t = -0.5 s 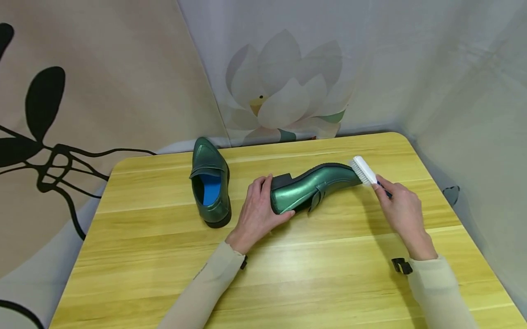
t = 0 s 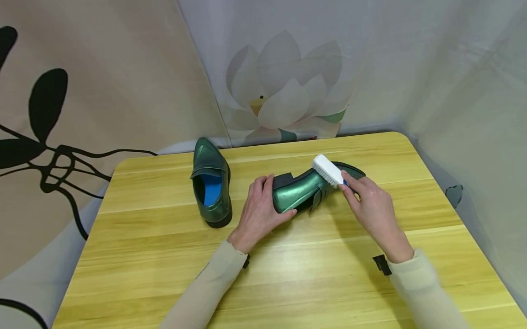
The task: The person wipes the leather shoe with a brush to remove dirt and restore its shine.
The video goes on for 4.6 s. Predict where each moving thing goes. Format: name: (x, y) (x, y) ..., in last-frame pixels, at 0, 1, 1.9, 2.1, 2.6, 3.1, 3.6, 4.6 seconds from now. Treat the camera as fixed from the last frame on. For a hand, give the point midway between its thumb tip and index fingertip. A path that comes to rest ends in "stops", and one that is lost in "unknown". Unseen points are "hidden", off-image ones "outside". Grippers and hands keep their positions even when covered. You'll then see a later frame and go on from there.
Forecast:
white shoe brush: (331, 174) (374, 176) (306, 195) (301, 200) (327, 173) (372, 173) (365, 172) (322, 176)
right hand: (337, 181) (376, 182) (312, 201) (308, 204) (333, 181) (373, 179) (367, 178) (328, 184)

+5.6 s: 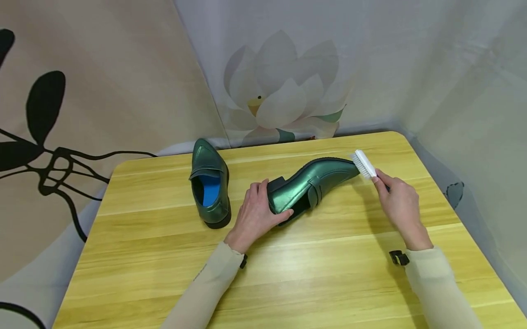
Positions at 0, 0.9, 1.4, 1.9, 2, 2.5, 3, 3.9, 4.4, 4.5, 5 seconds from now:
green leather loafer: (311, 186) (309, 185) (309, 181) (301, 170) (301, 170) (302, 168) (303, 167) (271, 137) (195, 124) (181, 132) (155, 166)
white shoe brush: (367, 168) (348, 166) (373, 166) (369, 165) (368, 165) (361, 169) (360, 170) (357, 167) (354, 166) (354, 166) (350, 168)
left hand: (274, 194) (272, 192) (273, 188) (268, 170) (267, 170) (285, 170) (283, 180) (243, 162) (178, 162) (165, 167) (140, 191)
right hand: (369, 174) (353, 173) (376, 173) (372, 173) (372, 173) (364, 177) (363, 179) (361, 176) (358, 176) stops

